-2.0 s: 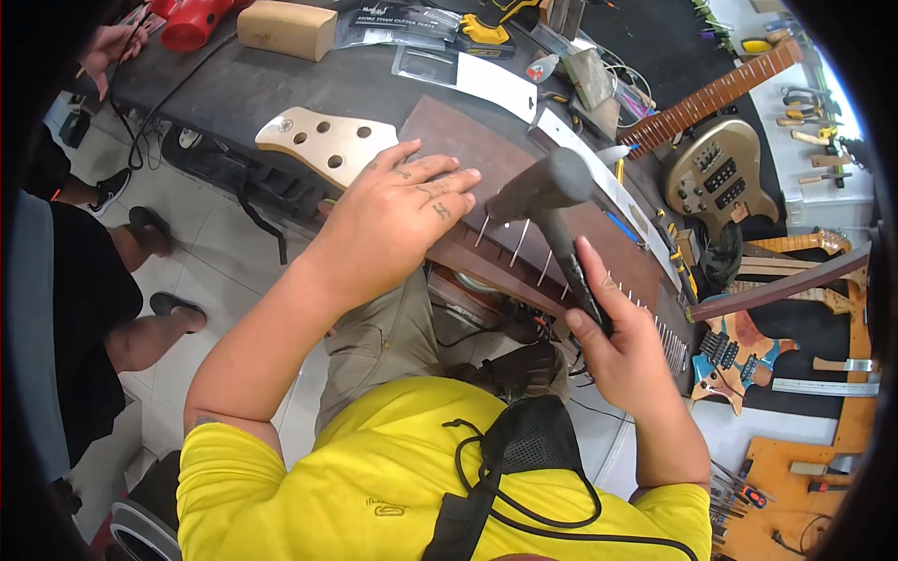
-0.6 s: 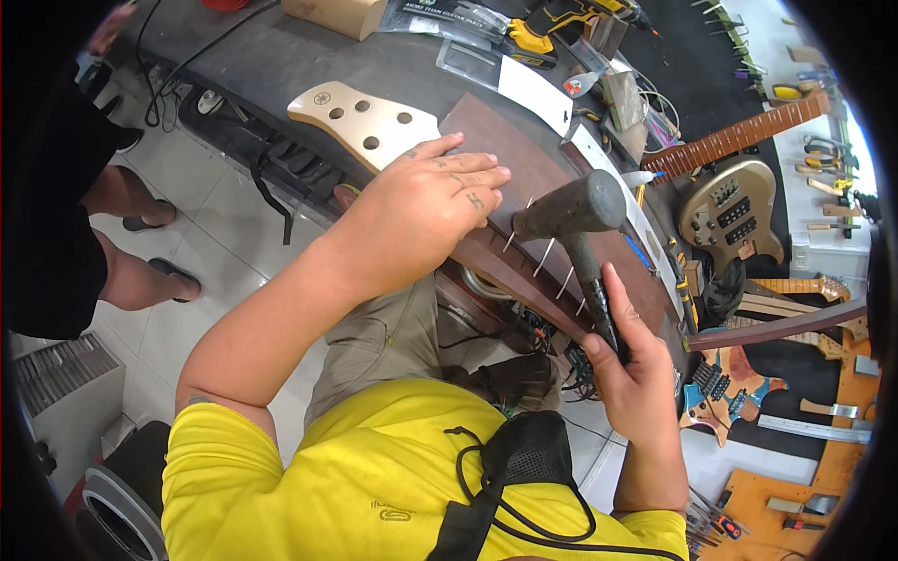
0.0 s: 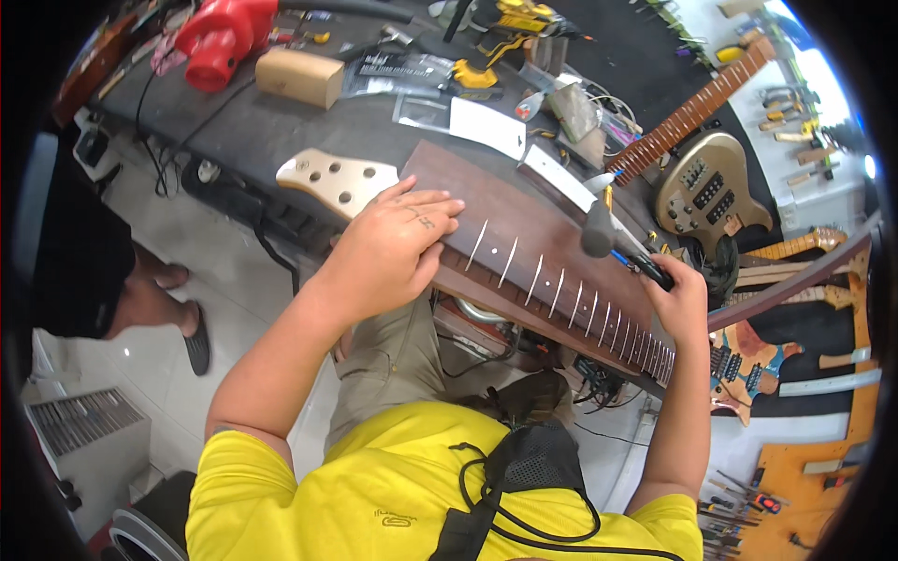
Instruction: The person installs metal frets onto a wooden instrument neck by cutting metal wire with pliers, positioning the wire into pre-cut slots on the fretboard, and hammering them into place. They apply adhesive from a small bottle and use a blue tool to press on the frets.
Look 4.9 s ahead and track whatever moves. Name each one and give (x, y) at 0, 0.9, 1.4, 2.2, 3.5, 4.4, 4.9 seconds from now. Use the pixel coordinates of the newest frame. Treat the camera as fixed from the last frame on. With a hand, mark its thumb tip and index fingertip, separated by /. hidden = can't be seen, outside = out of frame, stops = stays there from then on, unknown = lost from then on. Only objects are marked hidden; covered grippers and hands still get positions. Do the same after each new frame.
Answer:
yellow and black cutting pliers: (677, 284) (677, 284) (660, 264) (584, 334) (576, 354) (585, 376) (591, 362)
short metal fret wire: hidden hidden (345, 186) (612, 288) (602, 324) (558, 339) (587, 354)
left hand: (435, 243)/(447, 227) (417, 96)/(412, 95) (483, 159)/(498, 157) (595, 294)/(597, 281) (577, 339)/(593, 320) (590, 405)/(626, 355) (597, 322)/(633, 321)
right hand: (645, 278)/(649, 260) (646, 259)/(646, 249) (657, 292)/(663, 280) (580, 411)/(584, 391) (574, 418)/(577, 407) (552, 435)/(555, 433) (566, 434)/(574, 424)

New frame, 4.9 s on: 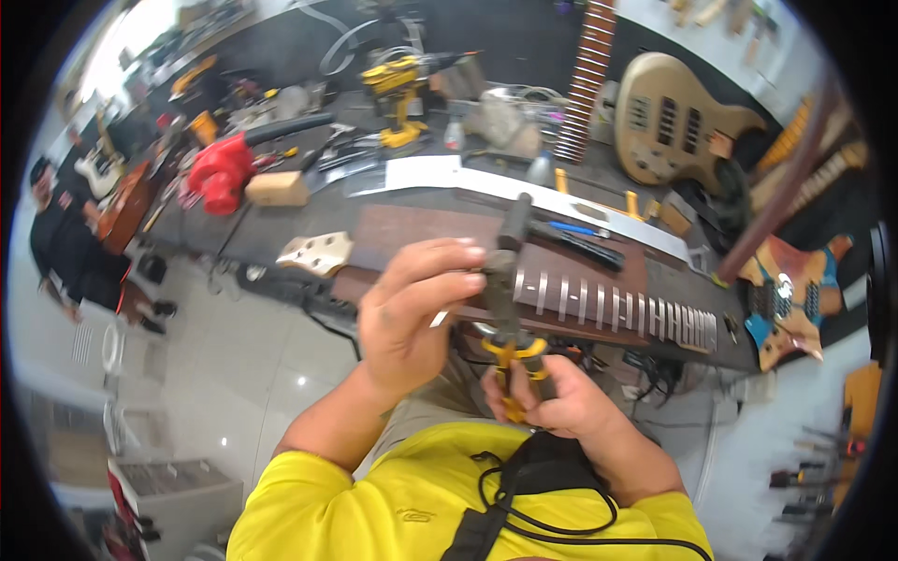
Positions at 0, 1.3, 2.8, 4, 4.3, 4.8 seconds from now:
yellow and black cutting pliers: (507, 331) (521, 330) (533, 324) (521, 340) stops
short metal fret wire: (442, 314) (479, 282) (488, 282) (480, 296) stops
left hand: (459, 288)/(471, 272) (455, 300)/(461, 285) (455, 299)/(467, 284) (459, 295)/(497, 271) (462, 291)/(497, 265) (463, 298)/(484, 273)
right hand: (532, 415)/(537, 404) (537, 396)/(534, 383) (541, 392)/(539, 378) (537, 407)/(535, 396) (537, 406)/(534, 393) (538, 406)/(528, 389)

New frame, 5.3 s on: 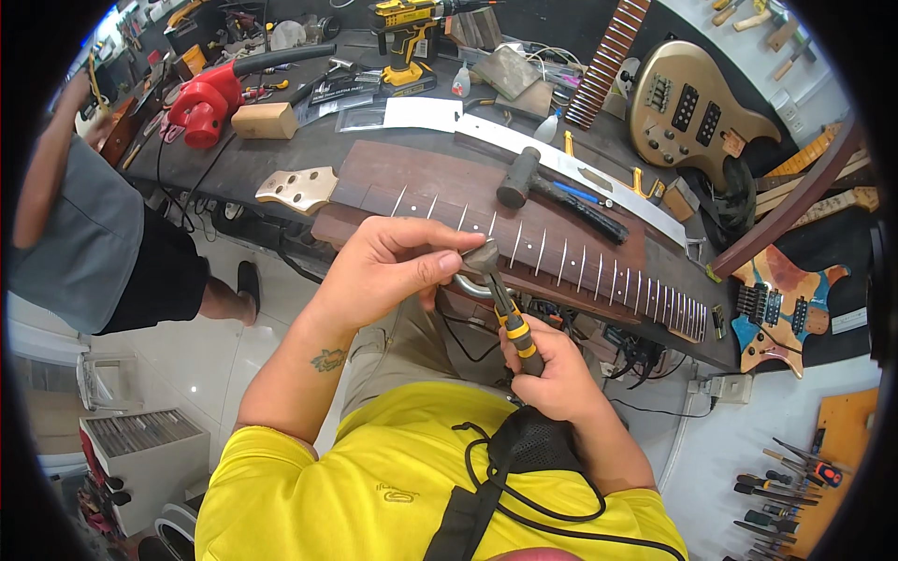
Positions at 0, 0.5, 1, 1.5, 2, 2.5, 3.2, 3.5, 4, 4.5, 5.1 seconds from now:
black rubber mallet: (547, 189) (547, 189) (547, 189) (547, 189) (547, 189) (547, 189) (547, 189) (547, 189) (547, 189) (561, 181) (400, 175)
yellow and black cutting pliers: (507, 304) (502, 313) (505, 325) (489, 334) (662, 197) (666, 208) stops
short metal fret wire: (473, 248) (460, 256) (467, 272) (444, 312) (440, 278) (408, 255) (367, 198) (363, 200) (363, 191) (353, 198) (355, 196)
left hand: (453, 256)/(474, 233) (413, 288)/(504, 293) (427, 308)/(501, 312) (397, 329)/(414, 331) (431, 290)/(445, 283) (422, 257)/(430, 267) (328, 190)/(326, 173) (351, 212)/(358, 188) (353, 217)/(368, 201) (354, 217)/(371, 205) (357, 220)/(375, 206)
right hand: (516, 376)/(518, 363) (516, 389)/(505, 373) (514, 402)/(505, 389) (538, 387)/(519, 357) (665, 233)/(673, 213) (440, 296)/(423, 219) (377, 227)/(398, 177) (375, 227)/(395, 177) (379, 225)/(400, 174) (589, 202)/(600, 188) (453, 222)/(417, 159)

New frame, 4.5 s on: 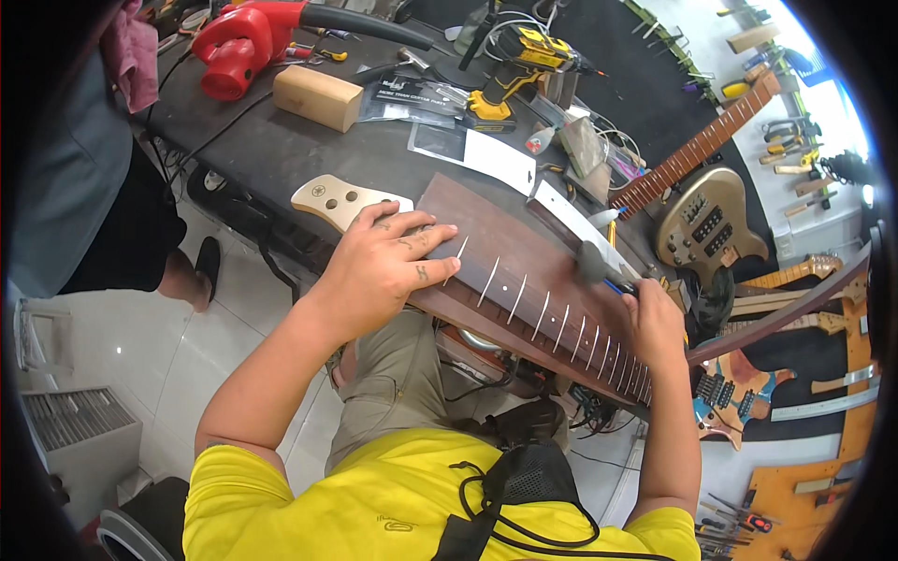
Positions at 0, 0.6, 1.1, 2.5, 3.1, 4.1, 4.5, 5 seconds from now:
black rubber mallet: (609, 275) (523, 256) (544, 236) (531, 263) (507, 276) (663, 298) (564, 254) (513, 248)
left hand: (427, 266)/(451, 259) (430, 271)/(457, 263) (429, 273)/(455, 262) (436, 262)/(432, 216) (437, 265)/(431, 223) (417, 263)/(443, 246) (400, 255)/(437, 251) (405, 255)/(434, 246)
right hand: (625, 299)/(636, 288) (550, 315)/(541, 243) (558, 307)/(555, 232) (545, 333)/(537, 263) (545, 337)/(535, 270) (651, 347)/(665, 308) (580, 321)/(577, 251) (540, 315)/(527, 247)

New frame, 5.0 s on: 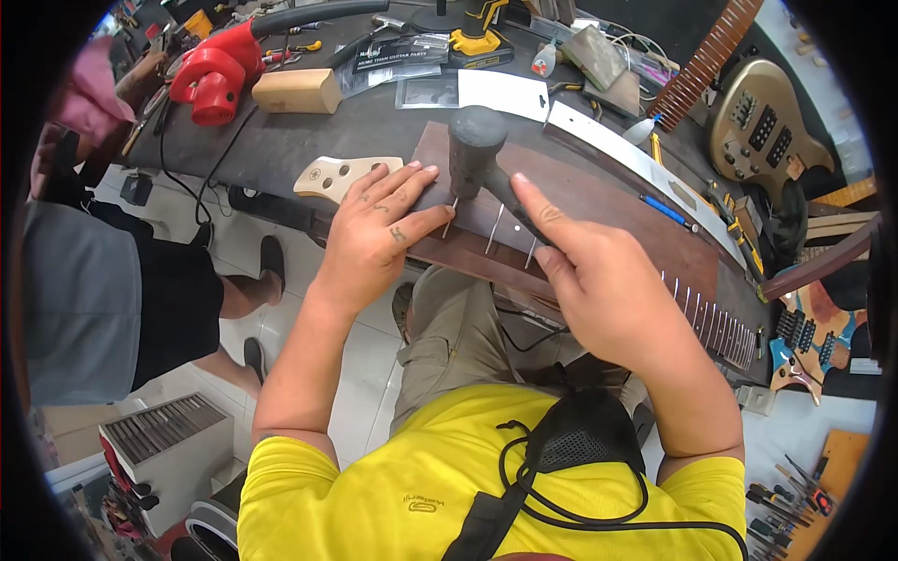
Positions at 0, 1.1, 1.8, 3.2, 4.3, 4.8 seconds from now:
black rubber mallet: (497, 182) (514, 212) (709, 208) (705, 222) stops
short metal fret wire: (450, 215) hidden (423, 183) (311, 154) hidden hidden
guitar neck with dark fretboard and pale headstock: (525, 241) (525, 241) (525, 241) (490, 198) (463, 183) (463, 183)
left hand: (410, 215)/(435, 199) (419, 206)/(421, 176) (399, 200)/(407, 174) (260, 163)/(268, 126) (648, 196)/(636, 181) (649, 180)/(646, 165)
right hand: (557, 253)/(524, 177) (585, 281)/(567, 200) (718, 241)/(726, 225) (687, 311)/(719, 278) (710, 312)/(714, 294) (711, 312)/(713, 296)

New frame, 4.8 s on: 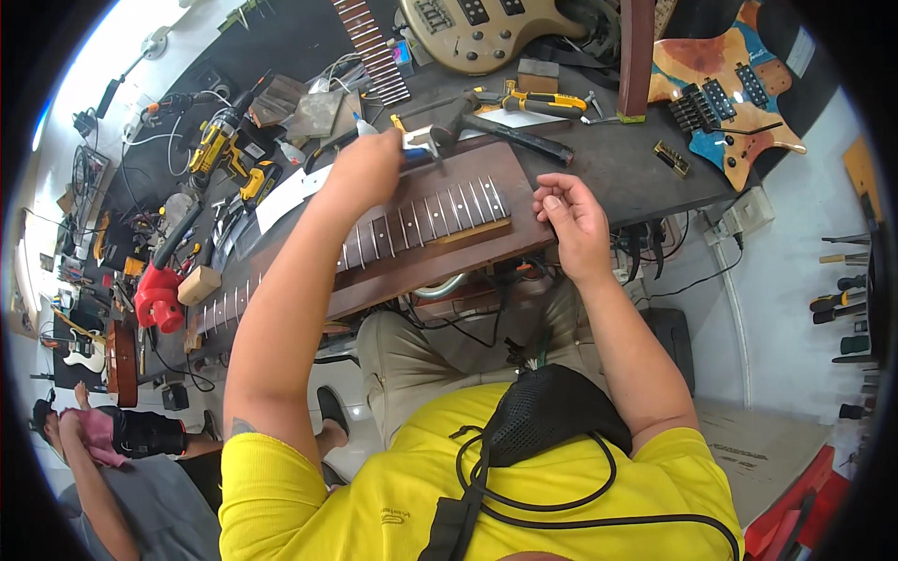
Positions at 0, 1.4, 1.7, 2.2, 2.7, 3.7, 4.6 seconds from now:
black rubber mallet: (491, 128) (554, 178) (553, 181) (535, 154) (537, 134) (499, 115) (517, 136)
blue-handled fret setting tool: (411, 154) (496, 208) (494, 207) (490, 201) (486, 196) (480, 181) (424, 153)
left hand: (395, 157)/(389, 148) (478, 218)/(484, 200) (476, 218)/(483, 200) (474, 213)/(477, 194) (472, 207)/(475, 186) (469, 194)/(468, 179) (428, 163)/(426, 155)
right hand: (541, 191)/(536, 176) (612, 241)/(585, 168) (611, 246)/(593, 177) (590, 224)/(567, 153) (590, 209)/(571, 140) (563, 182)/(541, 120) (565, 187)/(555, 125)

